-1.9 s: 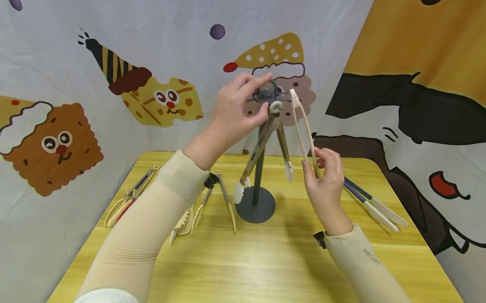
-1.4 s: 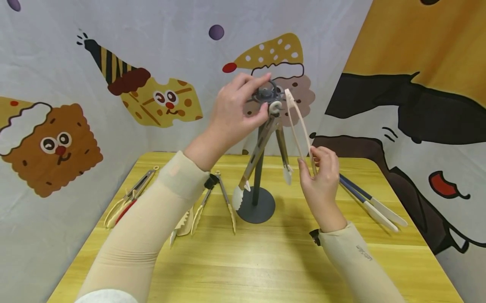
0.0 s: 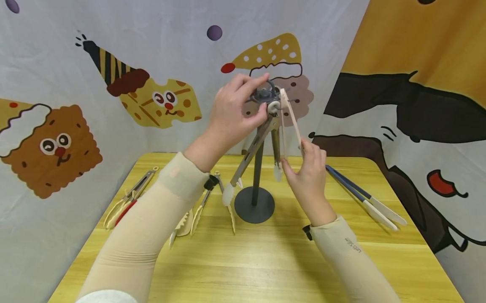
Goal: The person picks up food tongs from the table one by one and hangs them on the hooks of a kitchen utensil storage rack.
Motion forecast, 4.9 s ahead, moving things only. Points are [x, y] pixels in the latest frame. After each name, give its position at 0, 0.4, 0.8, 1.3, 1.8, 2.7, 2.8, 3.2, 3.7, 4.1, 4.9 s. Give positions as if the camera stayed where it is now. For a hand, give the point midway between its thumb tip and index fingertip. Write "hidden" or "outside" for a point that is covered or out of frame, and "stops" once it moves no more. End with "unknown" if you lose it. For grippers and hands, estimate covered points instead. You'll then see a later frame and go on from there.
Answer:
blue tongs with pale tips: [367, 200] [367, 200] [367, 200] [367, 200] [367, 200] [359, 193] [359, 193] [361, 195] stops
left hand: [269, 88] [268, 88] [268, 89] [268, 88] [267, 88] [266, 88] [266, 87] [264, 87] [262, 86] [258, 84] [264, 89]
right hand: [293, 148] [291, 150] [295, 150] [306, 155] [314, 160] [347, 177] [351, 179] [359, 184] [369, 191] [371, 192] [370, 196]

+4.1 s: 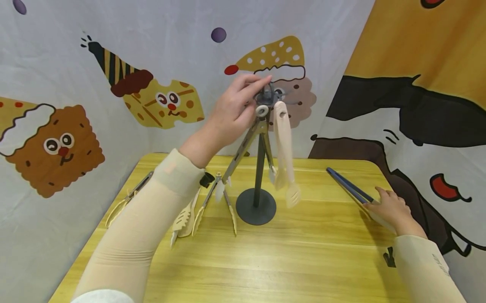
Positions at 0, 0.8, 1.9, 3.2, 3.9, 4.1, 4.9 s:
blue tongs with pale tips: [365, 200] [366, 200] [366, 200] [361, 193] [355, 185] [353, 183] [341, 174]
right hand: [373, 195] [372, 199] [373, 205] [369, 199] [363, 194] [361, 193] [351, 186]

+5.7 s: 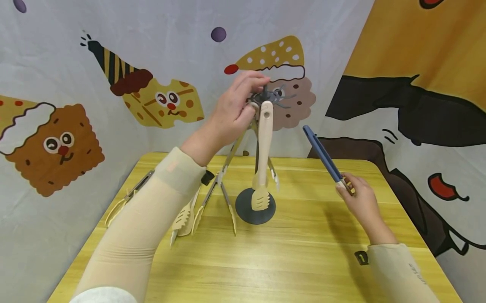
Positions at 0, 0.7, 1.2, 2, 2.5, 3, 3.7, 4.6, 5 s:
blue tongs with pale tips: [331, 167] [325, 161] [324, 155] [322, 147] [324, 143] [321, 141] [318, 141] [317, 139] [315, 138]
left hand: [262, 90] [264, 91] [269, 91] [270, 92] [273, 92] [275, 93] stops
right hand: [341, 181] [336, 178] [335, 176] [332, 172] [331, 169] [329, 169] [327, 168] [328, 165] [327, 163]

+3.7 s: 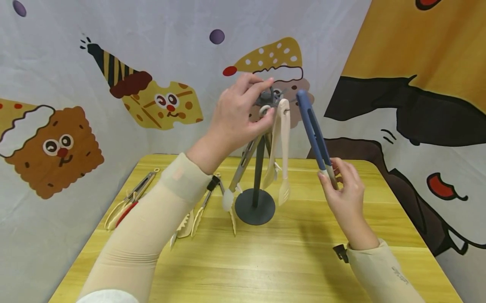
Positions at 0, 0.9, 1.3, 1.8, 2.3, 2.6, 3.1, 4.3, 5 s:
blue tongs with pale tips: [317, 141] [317, 139] [314, 139] [307, 139] [306, 137] [304, 137] [303, 140] [288, 149] [288, 149]
right hand: [326, 168] [326, 165] [326, 163] [320, 163] [316, 161] [312, 164] [305, 169] [313, 168] [328, 156]

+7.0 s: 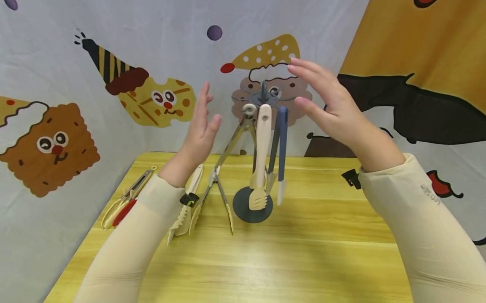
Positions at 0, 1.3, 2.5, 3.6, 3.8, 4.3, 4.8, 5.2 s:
left hand: [214, 97] [204, 177] [220, 190] [219, 191] [219, 191] [221, 193] stops
right hand: [294, 84] [267, 93] [261, 87] [260, 94] [258, 93] [258, 94] [255, 92] [255, 90]

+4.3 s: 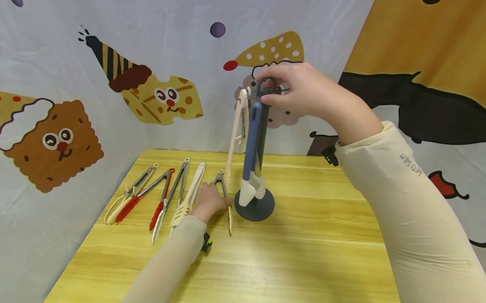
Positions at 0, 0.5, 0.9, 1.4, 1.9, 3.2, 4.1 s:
steel tongs with cream tips: [216, 201] [216, 201] [216, 201] [216, 201] [216, 202] [203, 187] [202, 177]
left hand: [223, 192] [221, 193] [222, 195] [222, 195] [223, 197] [205, 180] [202, 169]

